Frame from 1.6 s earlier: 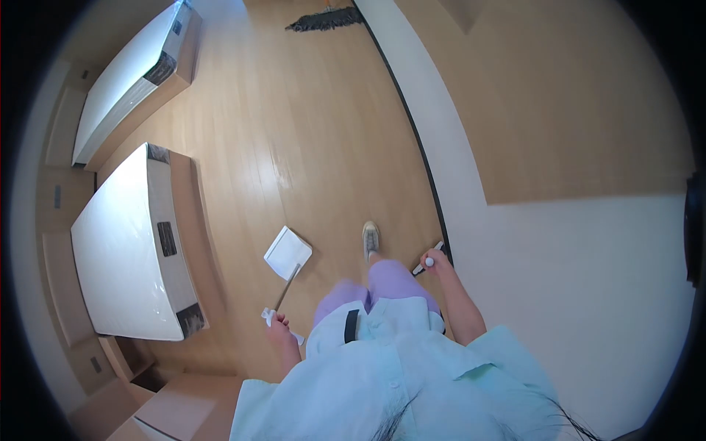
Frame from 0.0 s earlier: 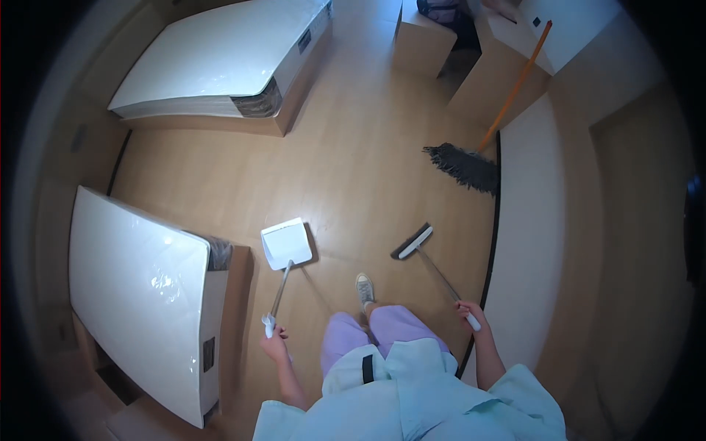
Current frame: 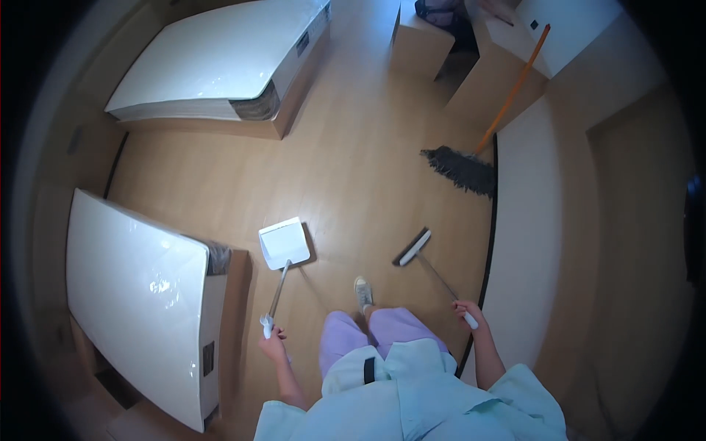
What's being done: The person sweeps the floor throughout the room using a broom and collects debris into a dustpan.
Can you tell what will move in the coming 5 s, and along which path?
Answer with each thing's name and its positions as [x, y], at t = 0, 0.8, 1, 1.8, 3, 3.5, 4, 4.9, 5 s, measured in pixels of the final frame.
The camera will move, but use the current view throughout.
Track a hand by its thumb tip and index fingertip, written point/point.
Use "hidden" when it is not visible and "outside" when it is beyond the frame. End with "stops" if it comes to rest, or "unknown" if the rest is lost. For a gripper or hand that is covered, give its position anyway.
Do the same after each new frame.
white long-handled dustpan: [285, 248] [273, 215] [274, 217] [291, 204] [301, 129] [337, 69] [346, 46] [351, 50] [354, 52]
broom with metal handle and dark bristles: [435, 272] [356, 256] [342, 234] [450, 256] [421, 85] [424, 72] [416, 71] [412, 64] [414, 65]
left hand: [277, 329]/[277, 327] [271, 293]/[272, 291] [269, 296]/[269, 294] [272, 236]/[277, 240] [292, 152]/[292, 157] [335, 92]/[337, 94] [342, 53]/[341, 58] [334, 58]/[334, 64] [335, 59]/[335, 65]
right hand: [461, 302]/[459, 304] [348, 283]/[346, 284] [345, 253]/[345, 253] [464, 269]/[463, 271] [434, 93]/[437, 94] [435, 87]/[434, 91] [436, 83]/[435, 82] [433, 66]/[429, 68] [436, 68]/[431, 69]

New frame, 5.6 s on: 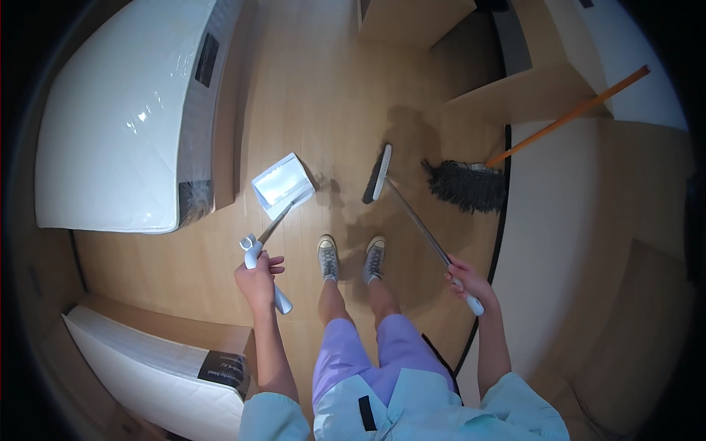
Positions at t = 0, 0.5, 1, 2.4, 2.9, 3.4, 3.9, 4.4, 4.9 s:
white long-handled dustpan: [284, 191] [267, 191] [264, 197] [271, 261] [261, 373] [257, 406] [255, 388] [259, 400] [286, 421]
broom with metal handle and dark bristles: [418, 220] [392, 188] [390, 190] [354, 249] [324, 309] [303, 375] [290, 369] [288, 375] [316, 405]
left hand: [264, 254]/[268, 251] [266, 251]/[269, 247] [267, 251]/[273, 252] [299, 343]/[301, 341] [288, 411]/[287, 407] [276, 419]/[277, 419] [265, 414]/[266, 414] [275, 416]/[276, 417] [314, 434]/[314, 432]
right hand: [452, 268]/[447, 258] [411, 222]/[413, 225] [412, 222]/[414, 226] [359, 289]/[366, 269] [354, 341]/[348, 327] [345, 408]/[336, 394] [326, 398]/[321, 382] [321, 394]/[313, 380] [361, 422]/[350, 412]

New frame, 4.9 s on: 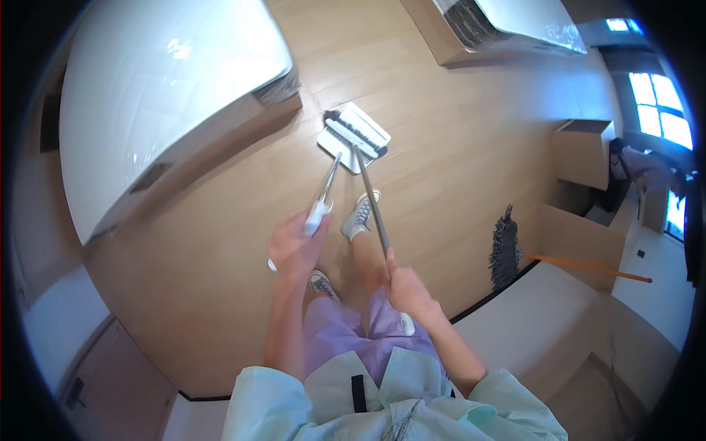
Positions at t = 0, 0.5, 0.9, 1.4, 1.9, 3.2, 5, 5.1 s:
white long-handled dustpan: [345, 150] [231, 246] [193, 292] [171, 313] [174, 347] [187, 362] stops
broom with metal handle and dark bristles: [372, 198] [229, 321] [180, 309] [162, 325] [148, 371] [110, 354] [103, 312] [110, 321]
left hand: [328, 220]/[315, 223] [237, 368]/[236, 366] [214, 396]/[224, 397] [190, 410]/[195, 408] [182, 423]/[187, 423] [174, 425]/[179, 428] [93, 371]/[94, 365] [111, 369]/[110, 364]
right hand: [393, 282]/[397, 254] [283, 362]/[276, 338] [208, 327]/[211, 327] [179, 343]/[180, 343] [159, 380]/[160, 380] [105, 348]/[105, 349] [113, 326]/[113, 330] [122, 338]/[121, 340]

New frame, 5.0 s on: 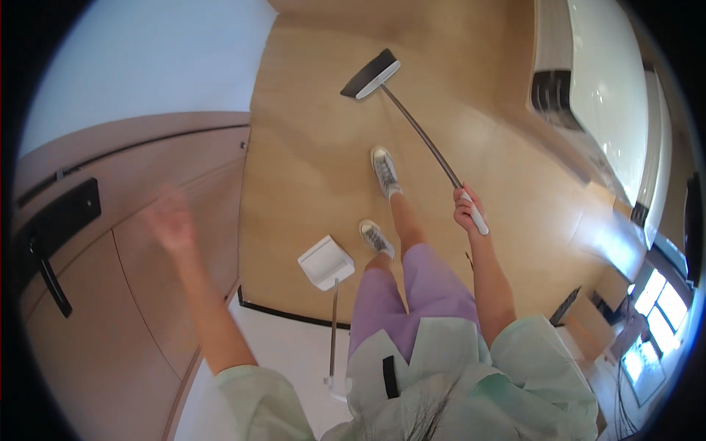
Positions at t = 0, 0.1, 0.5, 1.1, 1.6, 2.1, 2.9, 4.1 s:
white long-handled dustpan: [328, 267] [328, 267] [328, 267] [328, 267] [328, 267] [327, 265] [403, 195] [534, 208]
broom with metal handle and dark bristles: [420, 132] [418, 157] [429, 215] [453, 297] [488, 306] [483, 297] [480, 301] [529, 348]
left hand: [144, 214]/[154, 195] [234, 236]/[248, 224] [406, 330]/[406, 325] [289, 356]/[276, 347] [322, 377]/[329, 368] [329, 382]/[325, 368] [458, 301]/[470, 285] [595, 267]/[597, 259]
right hand: [468, 186]/[463, 190] [460, 214]/[451, 215] [459, 269]/[446, 266] [469, 331]/[465, 334] [498, 341]/[494, 344] [473, 316]/[472, 316] [471, 333]/[467, 326] [525, 350]/[524, 354]

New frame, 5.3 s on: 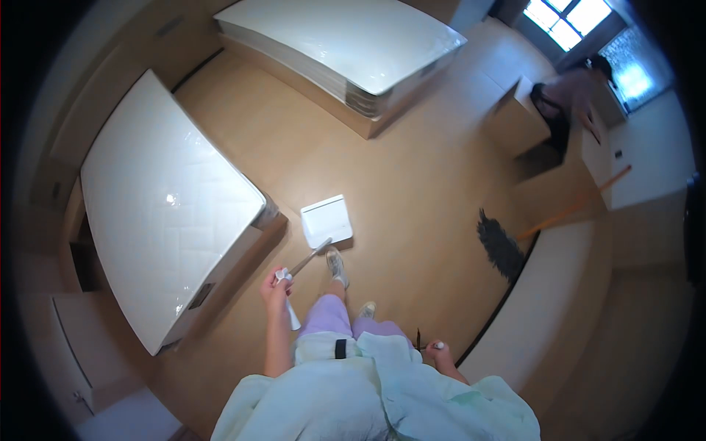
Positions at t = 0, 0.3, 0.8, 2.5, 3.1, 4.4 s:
white long-handled dustpan: [327, 225] [320, 188] [269, 124] [205, 85] [203, 79] [211, 88]
broom with metal handle and dark bristles: [419, 342] [404, 261] [360, 147] [251, 52] [218, 39] [212, 77]
left hand: [292, 279]/[286, 266] [286, 221]/[282, 208] [254, 146]/[250, 138] [196, 79]/[193, 81] [195, 71]/[193, 72] [201, 78]/[199, 79]
right hand: [436, 351]/[438, 350] [412, 284]/[411, 285] [384, 174]/[385, 176] [256, 55]/[257, 54] [224, 41]/[226, 42] [225, 73]/[226, 75]

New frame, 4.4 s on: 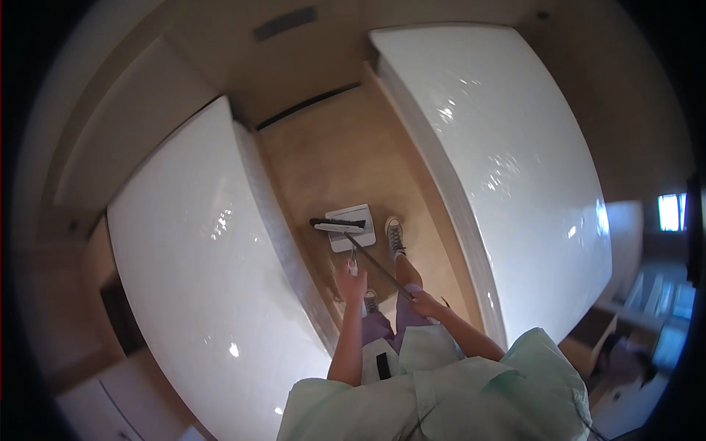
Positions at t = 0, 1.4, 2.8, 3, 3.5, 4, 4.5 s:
white long-handled dustpan: [351, 236] [458, 391] [478, 387] [480, 381] [484, 363] [486, 354] [486, 362]
broom with metal handle and dark bristles: [374, 261] [444, 433] [461, 435] [465, 435] [492, 417] [501, 406] [505, 413]
left hand: [358, 273]/[350, 264] [419, 388]/[423, 379] [440, 396]/[443, 389] [440, 396]/[442, 388] [438, 391]/[440, 384] [445, 395]/[445, 387] [446, 414]/[442, 410]
right hand: [412, 303]/[409, 297] outside outside outside [479, 432]/[477, 433] [490, 427]/[489, 430] [493, 432]/[491, 434]

